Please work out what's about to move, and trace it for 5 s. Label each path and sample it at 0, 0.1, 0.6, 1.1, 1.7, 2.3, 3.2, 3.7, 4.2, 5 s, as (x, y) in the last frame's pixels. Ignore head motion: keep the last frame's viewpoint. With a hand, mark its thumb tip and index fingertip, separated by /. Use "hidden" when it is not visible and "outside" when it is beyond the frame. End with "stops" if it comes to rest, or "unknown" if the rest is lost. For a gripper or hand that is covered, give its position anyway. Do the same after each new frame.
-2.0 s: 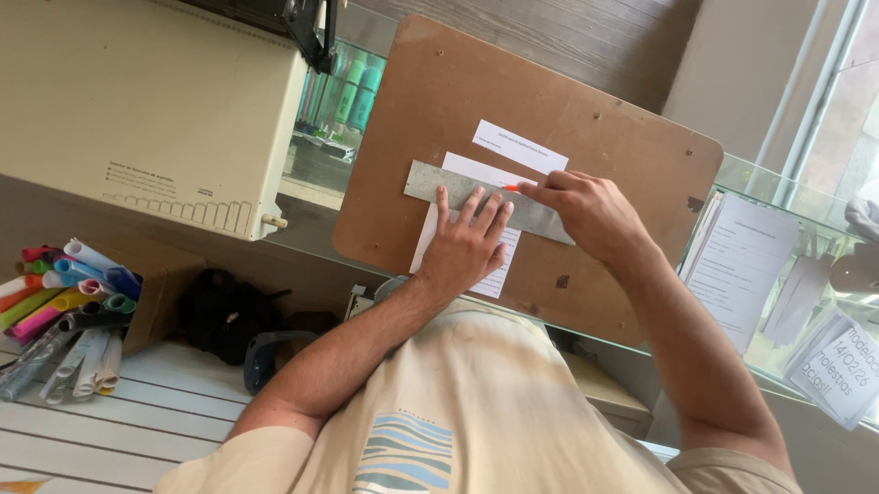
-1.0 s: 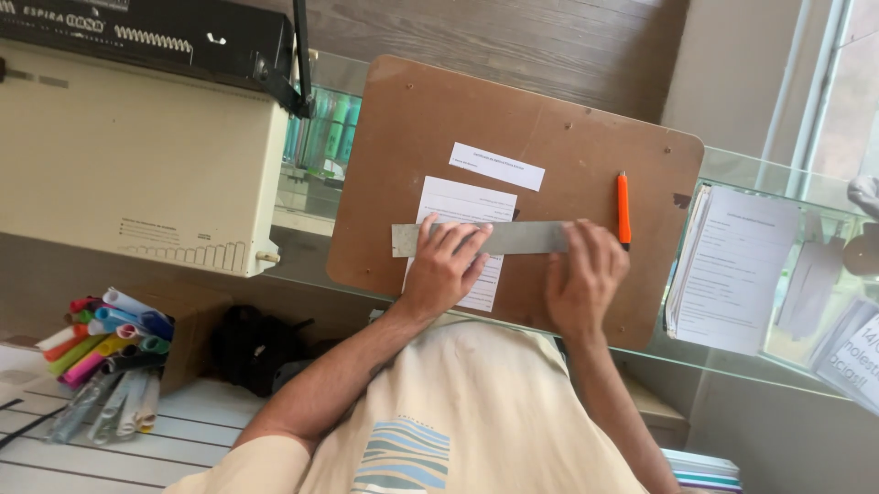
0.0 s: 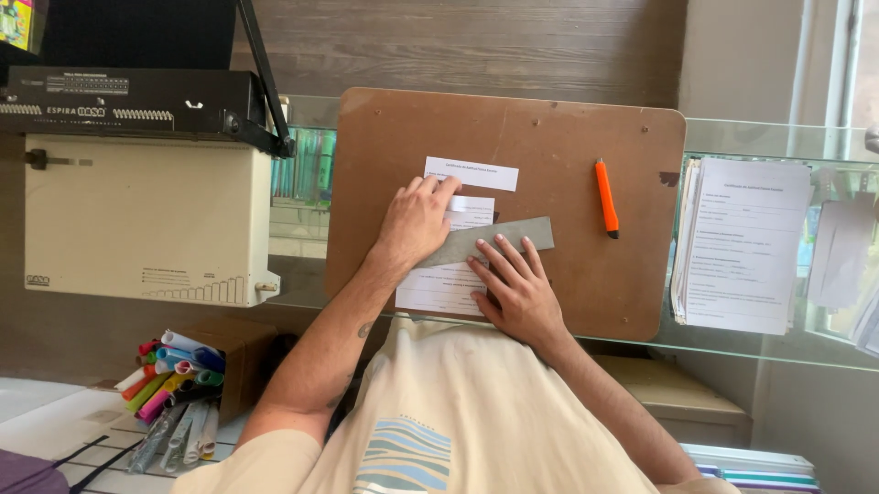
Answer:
printed paper form: (445, 263) (445, 263) (445, 263) (445, 263) (445, 263) (445, 263) (445, 263) (445, 263) (445, 263) (460, 303)
paper strip with printed title: (471, 174) (471, 174) (471, 174) (483, 175) (473, 177) (538, 271) (869, 327) (834, 290) (855, 261) (855, 261)
narrow white paper strip: (467, 206) (467, 209) (472, 180) (483, 178) (473, 181) (538, 270) (868, 327) (832, 290) hidden hidden
left hand: (445, 225)/(452, 198) (447, 223)/(453, 204) (466, 189)/(456, 182) (480, 174)/(483, 160) (452, 188)/(452, 171) (547, 288)/(538, 279) (710, 346)/(714, 346) (730, 336)/(736, 335) (578, 290)/(576, 285) (476, 329)/(483, 315)
right hand: (474, 293)/(469, 261) (474, 293)/(469, 261) (475, 292)/(469, 261) (476, 291)/(473, 262) (474, 294)/(470, 263) (561, 275)/(561, 254) outside (851, 282)/(857, 272) (868, 248)/outside (507, 295)/(501, 241)

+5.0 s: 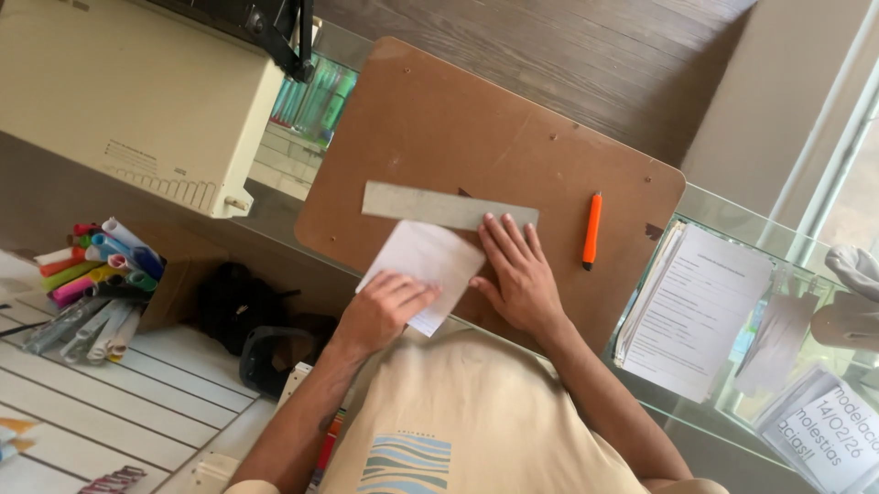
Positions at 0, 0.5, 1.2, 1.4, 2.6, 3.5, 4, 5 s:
metal ruler: (450, 210) (439, 197) (439, 197) (439, 197) (439, 197) (439, 197) (455, 159) (460, 104)
printed paper form: (420, 274) (542, 289) (798, 444) (804, 429) (819, 431) stops
printed paper form: (698, 312) (698, 312) (698, 312) (698, 312) (706, 348) (485, 274) (322, 174) (465, 209)
left hand: (427, 303)/(438, 293) (531, 333)/(540, 339) (639, 374)/(646, 382) (666, 380)/(673, 389) (712, 428)/(714, 423) (469, 250)/(468, 234) (300, 172)/(297, 169) (452, 229)/(462, 194)
right hand: (468, 280)/(479, 227) (631, 289)/(582, 265) (827, 474)/(849, 475) (836, 463)/(858, 465) (806, 385)/(721, 350) (539, 251)/(536, 240) (425, 215)/(442, 165) (455, 266)/(470, 228)

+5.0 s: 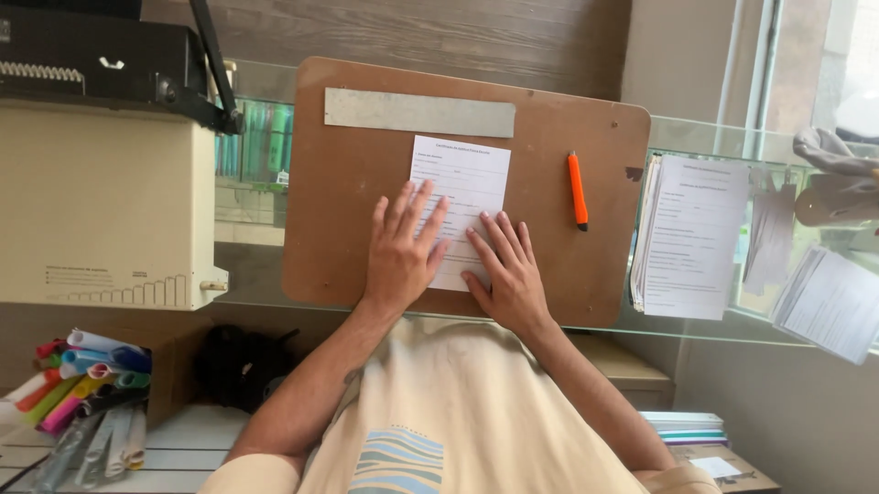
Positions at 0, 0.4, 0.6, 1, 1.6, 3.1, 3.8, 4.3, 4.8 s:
metal ruler: (419, 113) (419, 113) (419, 113) (422, 108) (427, 62) (466, 196) stops
printed paper form: (455, 213) (458, 220) (459, 221) (458, 224) (450, 236) (460, 225) stops
left hand: (449, 237)/(449, 201) (457, 255)/(460, 217) (446, 227)/(437, 192) (400, 118)/(389, 59) (376, 50)/(389, 41) (508, 252)/(496, 206) stops
right hand: (464, 271)/(467, 231) (467, 279)/(471, 236) (469, 280)/(472, 237) (471, 281)/(473, 242) (484, 287)/(497, 241) (532, 196)/(532, 186) (570, 196)/(574, 179) (569, 196)/(573, 179) (569, 189)/(580, 174)

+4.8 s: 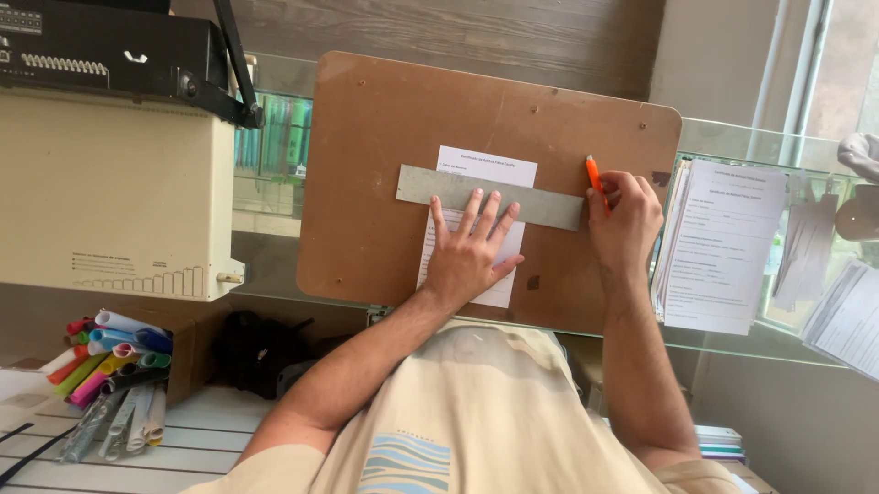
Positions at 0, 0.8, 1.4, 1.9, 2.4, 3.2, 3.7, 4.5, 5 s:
metal ruler: (490, 198) (493, 195) (493, 195) (493, 196) (491, 218) (492, 223) (491, 228) (484, 231) (484, 231)
orange utility knife: (597, 185) (461, 167) (468, 167) (562, 186) (630, 212) (625, 217) stops
paper strip with printed title: hidden hidden hidden (489, 165) (489, 165) (490, 169) (470, 136) (720, 307) (812, 267)
left hand: (526, 255)/(517, 207) (522, 250)/(507, 212) (519, 249)/(509, 212) (520, 251)/(518, 207) (514, 252)/(512, 220) (470, 178)/(451, 143) (458, 148)/(455, 133) (572, 288)/(585, 282) (611, 305)/(613, 303)
right hand: (591, 194)/(603, 179) (471, 161)/(455, 164) (472, 172)/(462, 174) (562, 195)/(551, 195) (625, 213)/(631, 199) (483, 270)/(487, 239) (490, 269)/(498, 236) (739, 304)/(741, 290) (800, 277)/(847, 262)

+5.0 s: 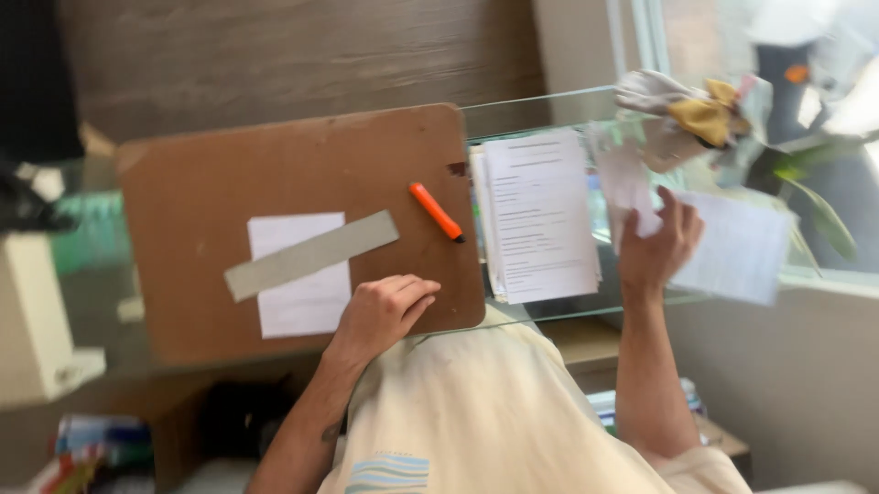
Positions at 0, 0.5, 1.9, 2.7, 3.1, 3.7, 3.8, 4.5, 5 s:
metal ruler: (312, 255) (315, 249) (355, 207) (295, 226) stops
printed paper form: (301, 277) (305, 275) (279, 250) (285, 256) stops
left hand: (430, 296)/(434, 293) (390, 303)/(349, 274) (276, 290)/(263, 269) (319, 271)/(296, 227) stops
right hand: (634, 216)/(659, 191) (383, 270)/(365, 259) (366, 268)/(376, 220) (333, 247)/(326, 228) (344, 242)/(333, 230) stops

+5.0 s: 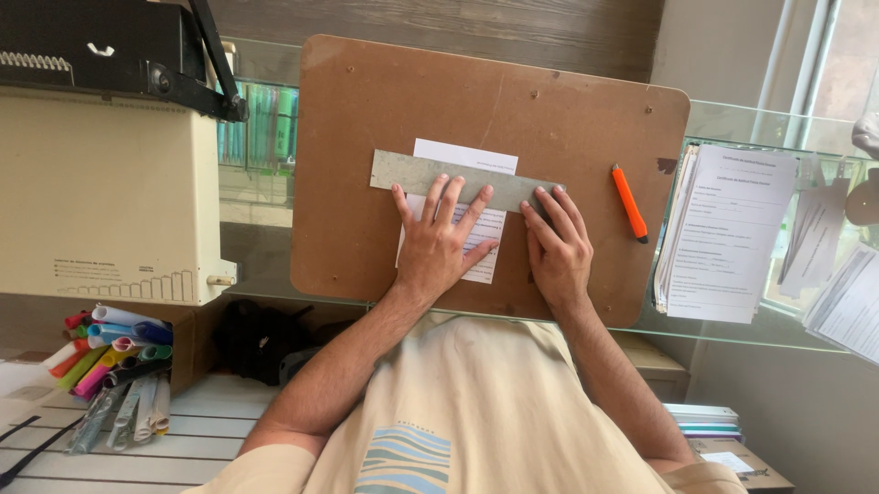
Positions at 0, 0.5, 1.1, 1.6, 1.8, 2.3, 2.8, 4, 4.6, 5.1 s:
metal ruler: (466, 184) (467, 185) (464, 182) (464, 180) (464, 180) (465, 183) (468, 182) (458, 202) (462, 204) (464, 208)
orange utility knife: (629, 203) (629, 203) (456, 152) (439, 155) (438, 154) (462, 158) (557, 178) (602, 194) stops
narrow white paper strip: hidden hidden hidden hidden hidden hidden (468, 154) (458, 158) (626, 180) (722, 299)
left hand: (498, 240)/(490, 189) (498, 241)/(489, 191) (498, 237)/(488, 189) (498, 235)/(486, 191) (500, 235)/(486, 194) (499, 236)/(488, 188) (499, 238)/(489, 190) (481, 231)/(479, 204) (481, 237)/(482, 206) (486, 242)/(480, 209)
right hand: (532, 219)/(523, 205) (619, 217)/(642, 194) (482, 165)/(456, 154) (466, 158)/(438, 154) (465, 159)/(436, 153) (487, 167)/(462, 159) (582, 190)/(553, 178) (476, 179)/(492, 152) (618, 196)/(622, 189) (723, 286)/(731, 283)

